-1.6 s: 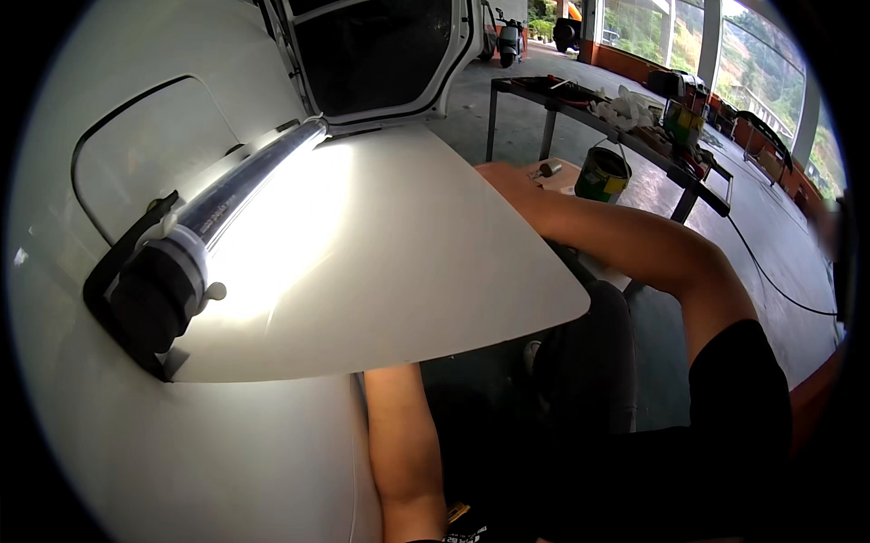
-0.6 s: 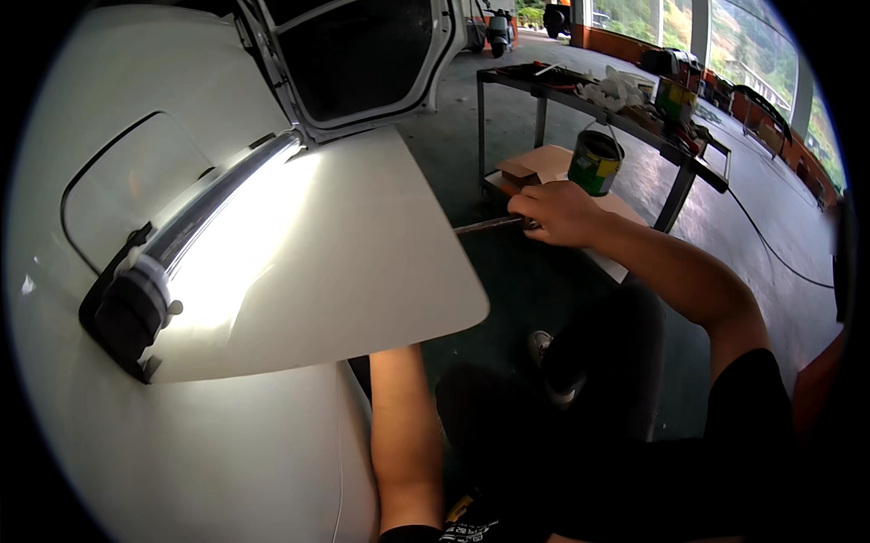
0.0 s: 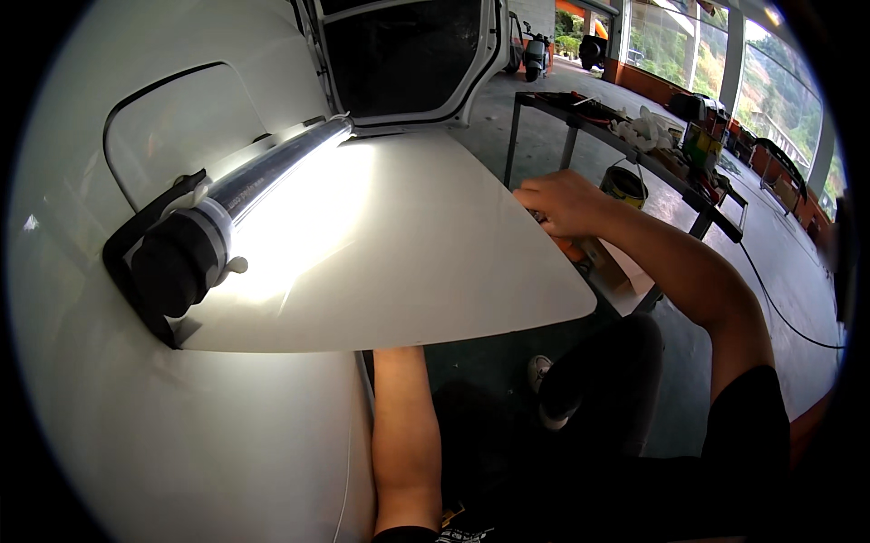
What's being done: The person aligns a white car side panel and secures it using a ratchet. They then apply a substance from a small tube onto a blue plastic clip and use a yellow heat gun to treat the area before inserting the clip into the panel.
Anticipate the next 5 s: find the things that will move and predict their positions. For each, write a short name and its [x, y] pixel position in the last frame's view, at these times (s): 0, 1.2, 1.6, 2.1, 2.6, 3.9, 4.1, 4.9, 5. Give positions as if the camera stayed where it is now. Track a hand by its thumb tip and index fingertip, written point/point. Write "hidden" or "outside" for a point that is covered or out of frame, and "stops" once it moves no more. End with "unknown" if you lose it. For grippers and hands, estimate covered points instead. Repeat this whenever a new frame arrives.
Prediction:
metal slide-hammer rod tool: hidden hidden hidden [509, 309] [470, 358] [512, 412] stops
blue plastic clip: hidden hidden hidden [470, 307] [443, 320] [437, 367] [412, 376] [437, 324] [447, 319]
small clear spray bottle: hidden hidden hidden hidden hidden hidden hidden [635, 216] [551, 260]
left hand: [366, 256]/[379, 228] [382, 289]/[393, 258] [455, 291]/[455, 273] [483, 297]/[477, 272] [455, 320]/[443, 304] [441, 370]/[444, 371] [434, 380]/[432, 379] [450, 321]/[458, 318] [460, 316]/[470, 313]
right hand: [534, 226]/[522, 209] [545, 270]/[538, 253] [569, 283]/[566, 268] [536, 325]/[533, 312] [484, 390]/[486, 382] [676, 168]/[682, 170] [673, 170]/[680, 167] [632, 231]/[625, 212] [552, 288]/[549, 264]

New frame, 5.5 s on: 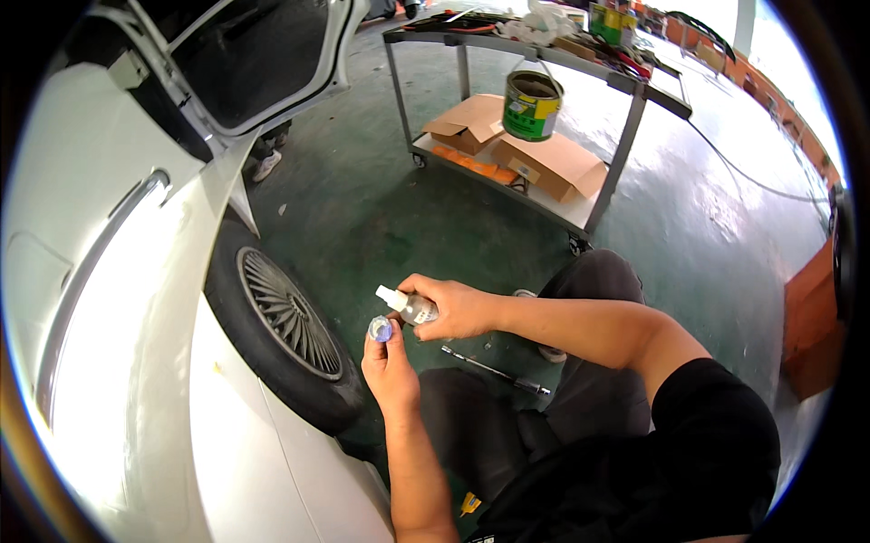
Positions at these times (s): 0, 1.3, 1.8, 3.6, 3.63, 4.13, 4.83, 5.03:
blue plastic clip: [381, 330] [381, 332] [387, 333] [403, 340] [405, 339] [403, 335] [391, 331] [389, 331]
small clear spray bottle: [415, 307] [417, 330] [420, 329] [442, 320] stops
left hand: [390, 325]/[398, 318] [389, 333]/[401, 338] [393, 336]/[405, 336] [410, 342]/[403, 347] [410, 342]/[402, 349] [416, 336]/[403, 344] [400, 328]/[415, 338] [397, 327]/[413, 336]
right hand: [419, 330]/[408, 300] [423, 348]/[380, 325] [427, 349]/[387, 329] [412, 328]/[399, 318] [414, 329]/[400, 319] [418, 339]/[405, 329] [412, 330]/[398, 321] [411, 330]/[398, 320]

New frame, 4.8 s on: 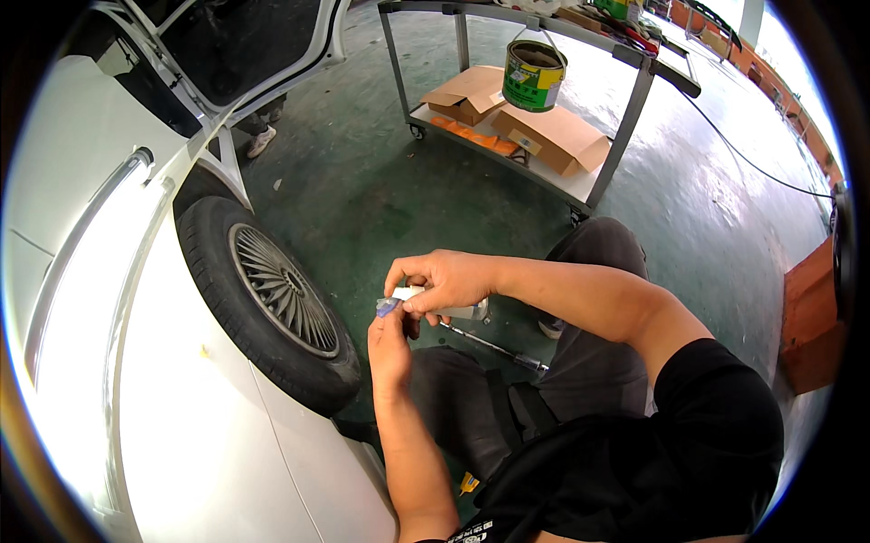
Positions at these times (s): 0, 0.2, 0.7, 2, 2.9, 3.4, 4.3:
blue plastic clip: [387, 307] [385, 307] [396, 307] [407, 306] [406, 313] [401, 303] [408, 323]
small clear spray bottle: [443, 301] [441, 300] [421, 281] [417, 279] [466, 320] [464, 315] [472, 313]
right hand: [410, 306]/[395, 296] [408, 307]/[395, 295] [410, 311]/[408, 295] [414, 305]/[415, 298] [416, 322]/[413, 316] [417, 313]/[422, 309] [427, 327]/[431, 318]

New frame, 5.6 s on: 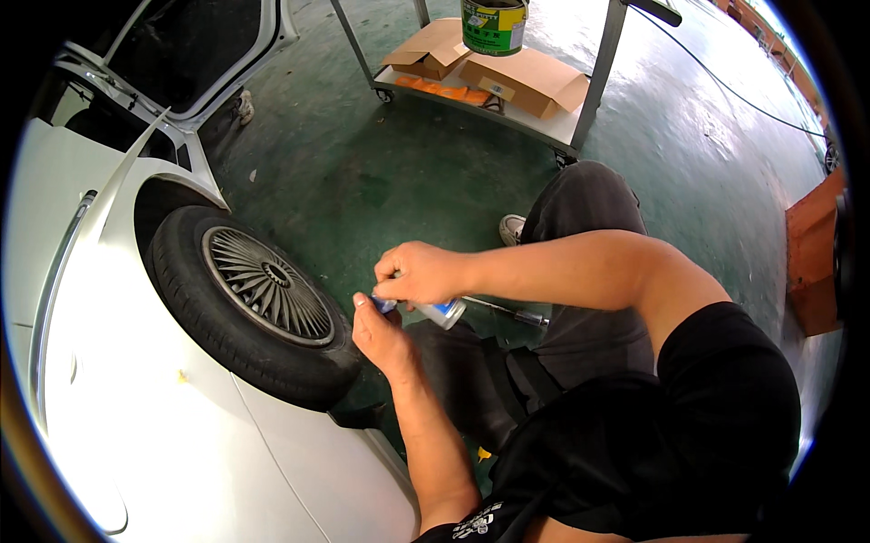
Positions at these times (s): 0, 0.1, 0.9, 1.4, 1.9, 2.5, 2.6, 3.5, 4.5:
blue plastic clip: [385, 304] [394, 308] [371, 295] [374, 297] [367, 297] [358, 296] [359, 295] hidden [367, 279]
small clear spray bottle: [438, 308] [451, 299] [378, 263] [451, 279] [378, 263] [424, 309] [427, 309] [438, 294] [381, 261]
left hand: [356, 297]/[384, 311] [363, 296]/[393, 315] [354, 288]/[382, 304] [356, 289]/[377, 292] [365, 290]/[370, 289] [344, 298]/[352, 302] [346, 297]/[355, 302] [361, 290]/[373, 292] [352, 278]/[364, 276]
right hand: [381, 299]/[400, 301] [395, 304]/[411, 300] [385, 295]/[389, 287] [382, 297]/[395, 287] [382, 289]/[391, 285] [371, 292]/[380, 298] [373, 292]/[382, 296] [375, 294]/[393, 288] [378, 293]/[390, 289]

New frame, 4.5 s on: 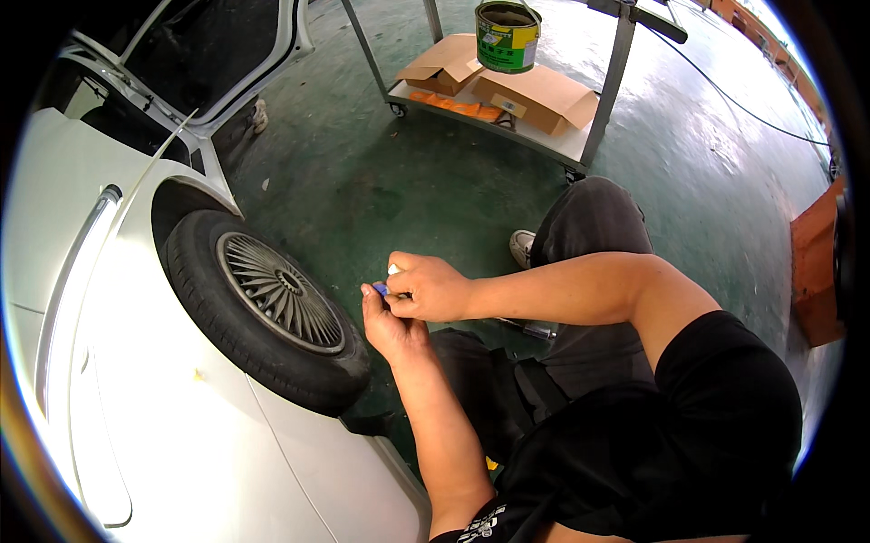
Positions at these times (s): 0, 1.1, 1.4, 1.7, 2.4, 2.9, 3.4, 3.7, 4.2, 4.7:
blue plastic clip: [381, 289] [381, 284] [378, 286] [337, 311] [378, 303] [395, 310] [410, 317] hidden hidden hidden
small clear spray bottle: [396, 271] [394, 262] [393, 267] [402, 327] [440, 284] [401, 288] [275, 314] hidden hidden hidden
left hand: [365, 288]/[378, 286] [369, 286]/[382, 276] [366, 286]/[378, 278] [326, 308]/[334, 297] [371, 300]/[379, 287] [400, 307]/[396, 287] [370, 317]/[384, 292] [435, 308]/[434, 295] [361, 322]/[385, 296] [443, 308]/[447, 303]
right hand: [392, 302]/[404, 299] [394, 295]/[401, 289] [392, 298]/[398, 294] [413, 360]/[419, 347] [408, 272]/[365, 246] [395, 286]/[349, 231] [275, 335]/[227, 294] [225, 380]/[184, 354] [328, 310]/[310, 292] [205, 361]/[191, 345]

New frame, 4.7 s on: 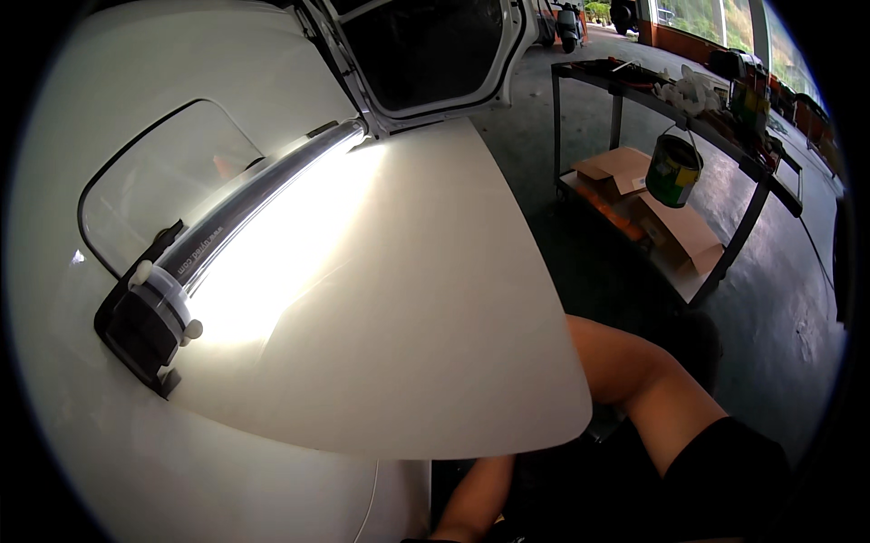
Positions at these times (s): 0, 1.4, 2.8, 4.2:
right hand: [373, 290]/[367, 273] [373, 315]/[364, 301] [377, 306]/[368, 286] unknown

